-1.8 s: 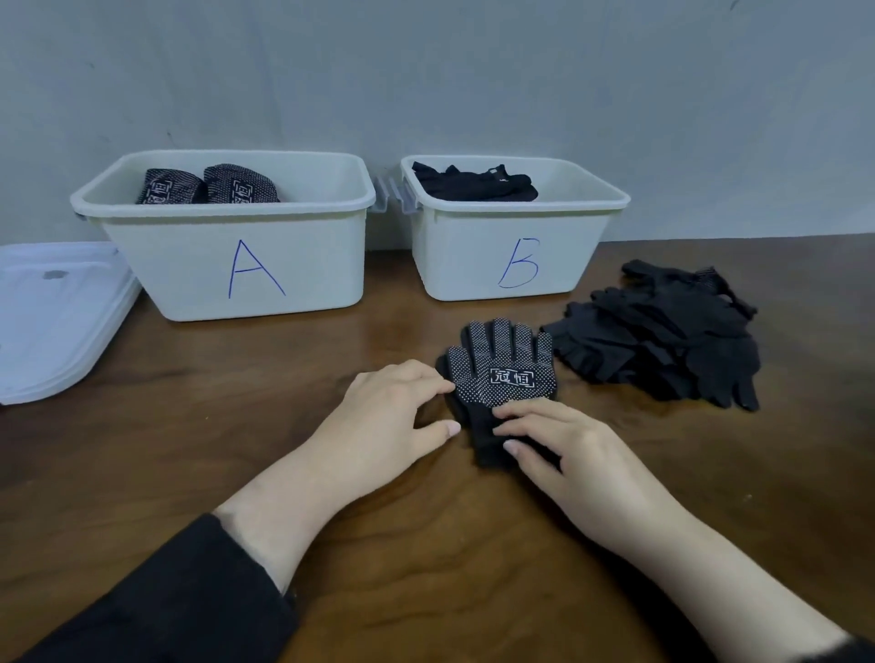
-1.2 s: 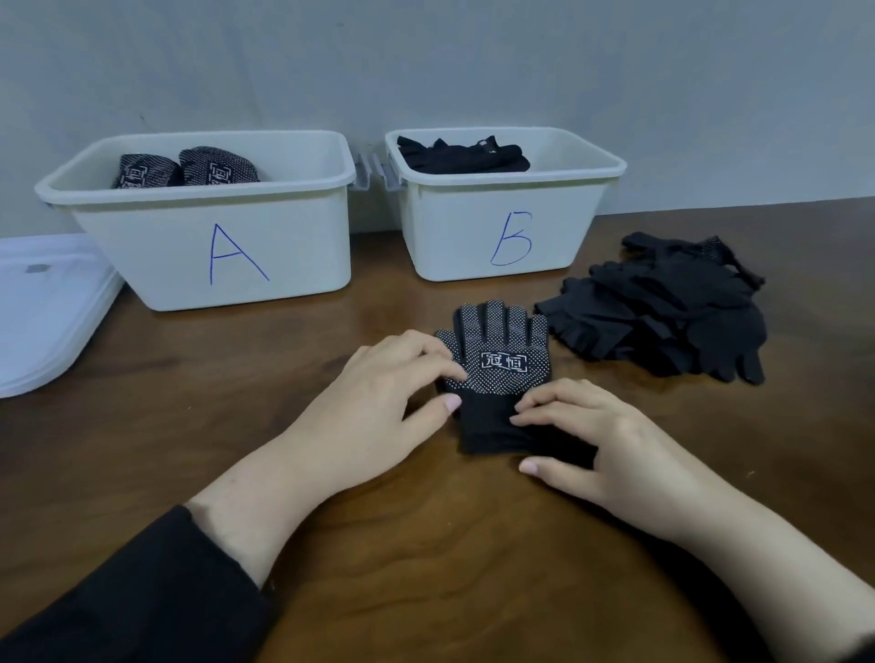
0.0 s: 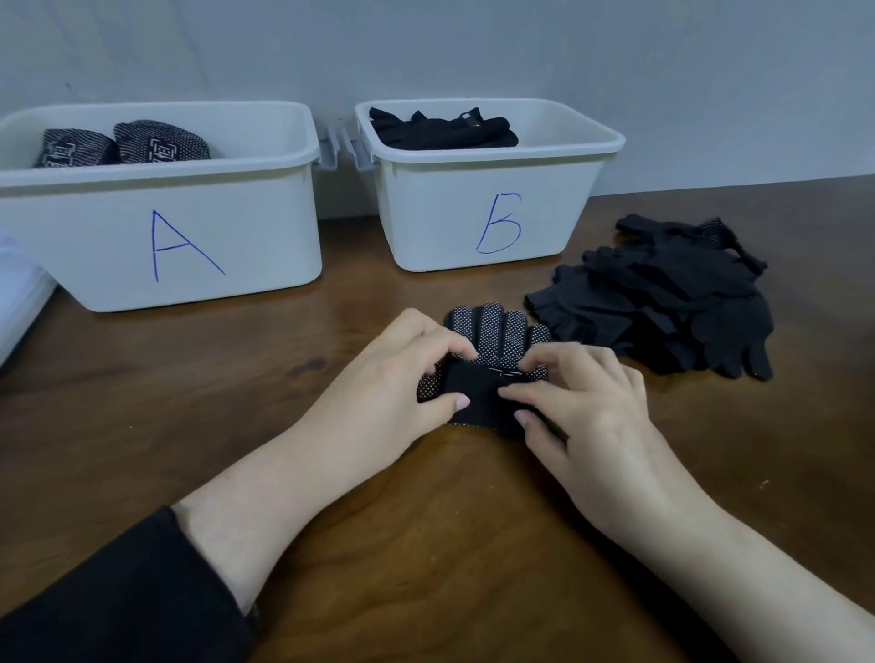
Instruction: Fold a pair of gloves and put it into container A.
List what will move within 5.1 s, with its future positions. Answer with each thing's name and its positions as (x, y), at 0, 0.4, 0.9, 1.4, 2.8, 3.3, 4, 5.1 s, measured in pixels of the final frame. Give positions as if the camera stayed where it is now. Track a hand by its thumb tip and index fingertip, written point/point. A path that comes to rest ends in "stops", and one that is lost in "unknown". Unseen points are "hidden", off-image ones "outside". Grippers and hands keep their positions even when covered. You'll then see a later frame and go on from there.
pair of black dotted gloves: (487, 372) (484, 363) (471, 390) (469, 368) (402, 304) (290, 91) (67, 149) (88, 135)
left hand: (464, 396)/(479, 357) (467, 428)/(481, 364) (448, 406)/(468, 378) (441, 351)/(445, 321) (368, 253)/(390, 260) (8, 112)/(41, 136) outside (504, 322)/(511, 304)
right hand: (522, 412)/(499, 393) (506, 433)/(492, 373) (509, 422)/(494, 391) (485, 347)/(479, 345) (410, 291)/(391, 287) (293, 59)/(285, 85) (58, 120)/(96, 127) (531, 344)/(519, 340)

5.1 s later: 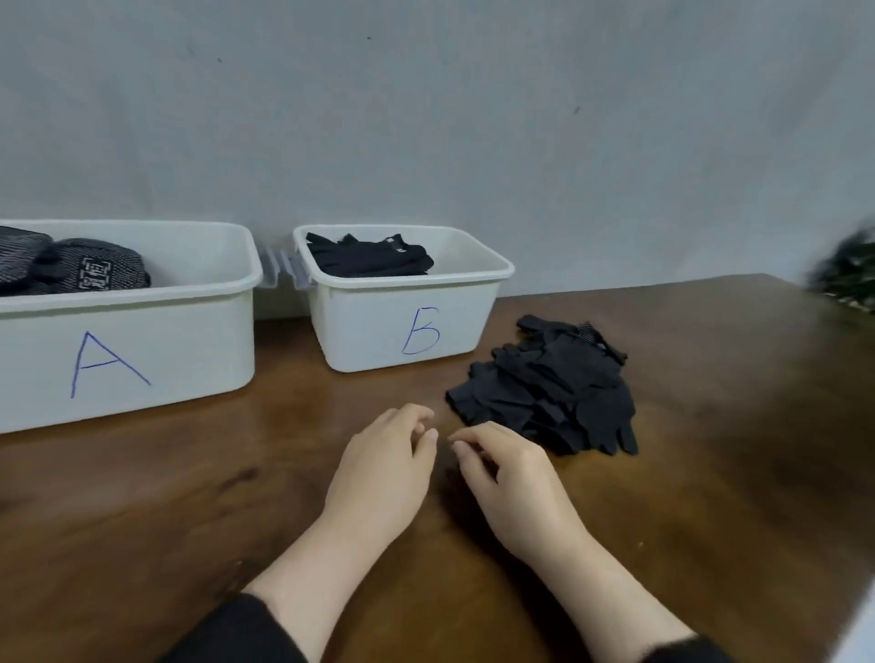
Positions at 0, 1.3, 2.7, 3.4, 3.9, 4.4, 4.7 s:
black dotted glove: (567, 366) (529, 352) (362, 445) (361, 456) stops
black dotted glove: hidden hidden (554, 389) (551, 407) (534, 364) (450, 379) (427, 351)
left hand: (431, 423)/(437, 406) (472, 387)/(436, 331) (410, 470)/(411, 456) (402, 453)/(408, 440) (341, 432)/(350, 420) (278, 438)/(295, 429) (275, 436)/(292, 425)
right hand: (455, 443)/(445, 439) (564, 252)/(546, 261) (526, 407)/(517, 393) (585, 387)/(572, 370) (565, 304)/(546, 267) (502, 305)/(446, 288) (450, 284)/(426, 292)

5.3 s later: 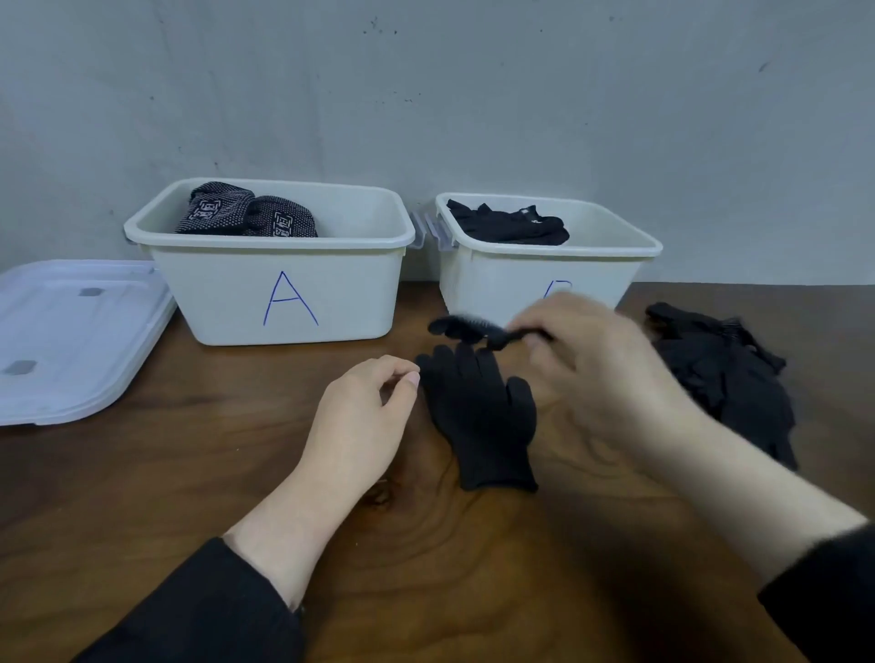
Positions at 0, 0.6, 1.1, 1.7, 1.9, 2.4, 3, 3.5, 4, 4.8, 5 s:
black dotted glove: (481, 414) (439, 427) (430, 373) (429, 376) (429, 375) (428, 383) (479, 442) (477, 444) (482, 444) (481, 415) (481, 416)
black dotted glove: (489, 332) (485, 417) (491, 419) (491, 420) (488, 420) (488, 422) (481, 390) (476, 391) (482, 404) stops
left hand: (408, 370)/(420, 367) (444, 408)/(447, 383) (466, 453)/(478, 431) (472, 463)/(470, 475) (480, 484)/(483, 461) (483, 489)/(489, 463) (461, 432)/(477, 395) (465, 455)/(474, 422) (463, 444)/(478, 425) (468, 414)/(474, 396) (461, 412)/(474, 395)
right hand: (533, 336)/(511, 333) (503, 471)/(486, 460) (515, 505)/(497, 467) (522, 469)/(525, 472) (506, 508)/(496, 479) (509, 478)/(506, 475) (504, 451)/(506, 418) (505, 482)/(487, 430) (514, 450)/(504, 441) (491, 389)/(487, 376) (475, 394)/(472, 373)

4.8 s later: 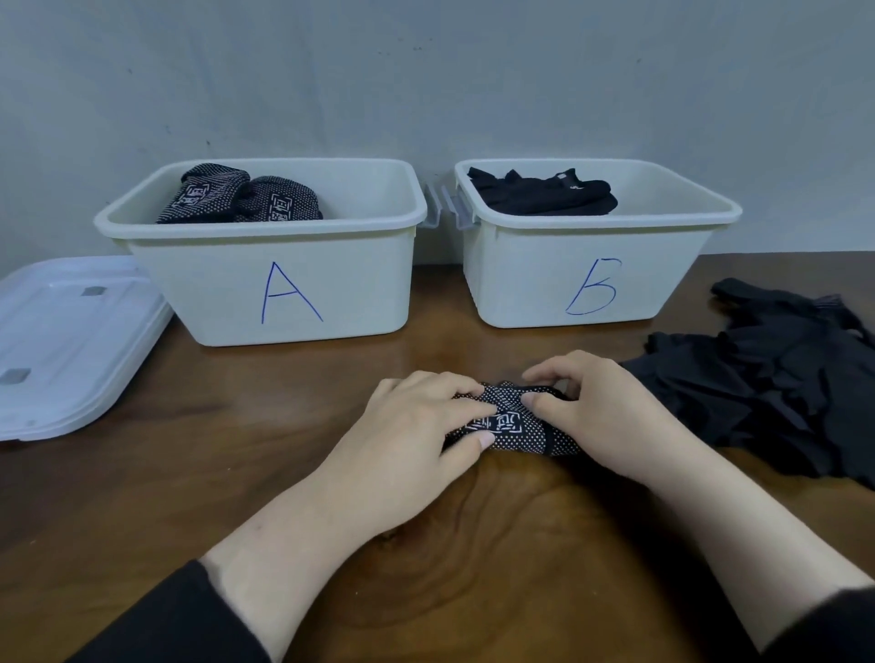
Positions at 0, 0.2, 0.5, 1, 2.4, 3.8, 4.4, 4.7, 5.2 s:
black dotted glove: (511, 420) (512, 422) (492, 422) (456, 394) (376, 156) (304, 218) (288, 204) stops
black dotted glove: (511, 420) (512, 421) (494, 421) (459, 392) (338, 135) (267, 203) hidden hidden hidden
left hand: (492, 429)/(501, 403) (484, 425)/(502, 401) (435, 373)/(448, 365) (441, 354)/(464, 353) (190, 196)/(216, 200) (174, 187)/(212, 224) (499, 370)/(506, 352) (577, 385)/(584, 372) (670, 403)/(674, 379)
right hand: (522, 392)/(518, 376) (502, 400)/(500, 373) (498, 403)/(495, 399) (468, 379)/(481, 341) (347, 121)/(345, 129) (240, 168)/(251, 158) (573, 403)/(557, 393) (635, 403)/(612, 389) (853, 351)/(830, 334)

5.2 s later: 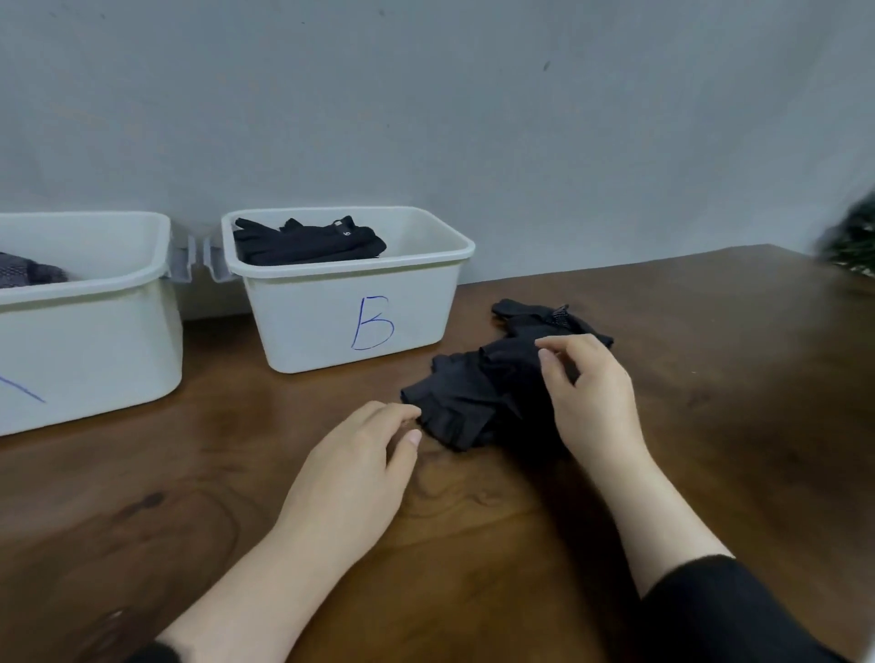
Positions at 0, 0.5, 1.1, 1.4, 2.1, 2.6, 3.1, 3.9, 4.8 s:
black dotted glove: (572, 387) (572, 387) (583, 377) (607, 306) (248, 397) (243, 492) (249, 500) (225, 524) (225, 524)
black dotted glove: hidden hidden hidden hidden hidden (550, 324) (550, 324) (550, 324) (587, 305)
left hand: (416, 422)/(425, 399) (466, 410)/(470, 383) (490, 433)/(485, 385) (484, 412)/(480, 377) outside/(38, 448) (188, 512)/(179, 471) (182, 507)/(185, 476) (495, 417)/(492, 377) (535, 389)/(518, 337)
right hand: (548, 352)/(536, 340) (569, 353)/(578, 329) (592, 328)/(596, 323) (603, 252)/(594, 223) (264, 365)/(295, 382) (274, 540)/(275, 519) (254, 581)/(267, 598) (615, 358)/(609, 350) (621, 286)/(605, 275)

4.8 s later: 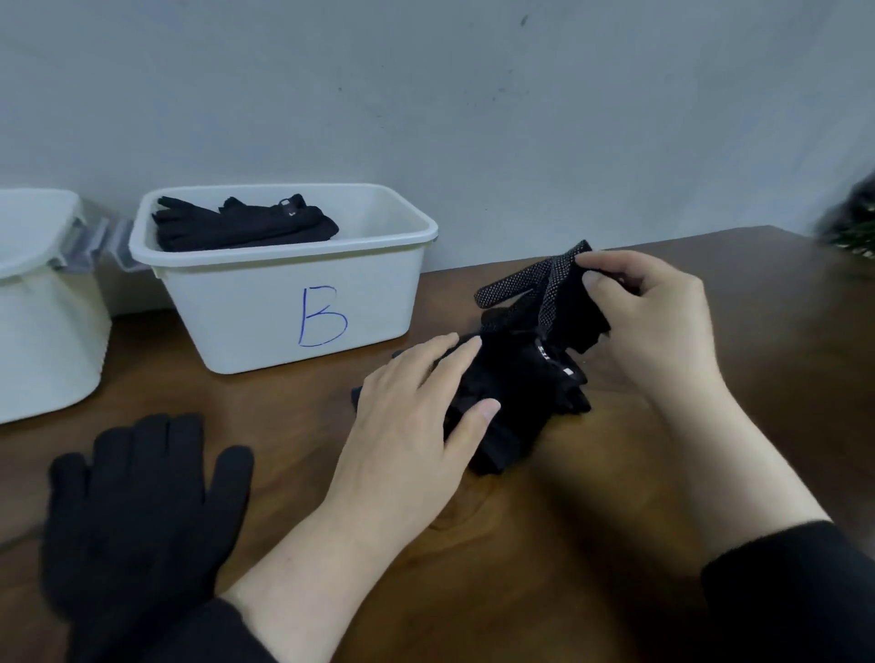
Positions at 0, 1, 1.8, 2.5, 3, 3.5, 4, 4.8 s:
black dotted glove: (558, 294) (107, 419) (138, 531) (157, 523) (137, 534) (166, 523) (175, 518) (180, 513)
left hand: (489, 396)/(474, 333) outside (24, 542)/(56, 473) (79, 479)/(113, 450) (64, 509)/(61, 450) (115, 470)/(138, 434) (91, 470)/(113, 438) (104, 480)/(108, 421)
right hand: (596, 271)/(578, 259) (49, 262)/(78, 297) (110, 652)/(119, 613) (111, 656)/(111, 624) (116, 640)/(116, 607) (121, 545)/(134, 499) (147, 468)/(147, 436) (143, 442)/(122, 417)

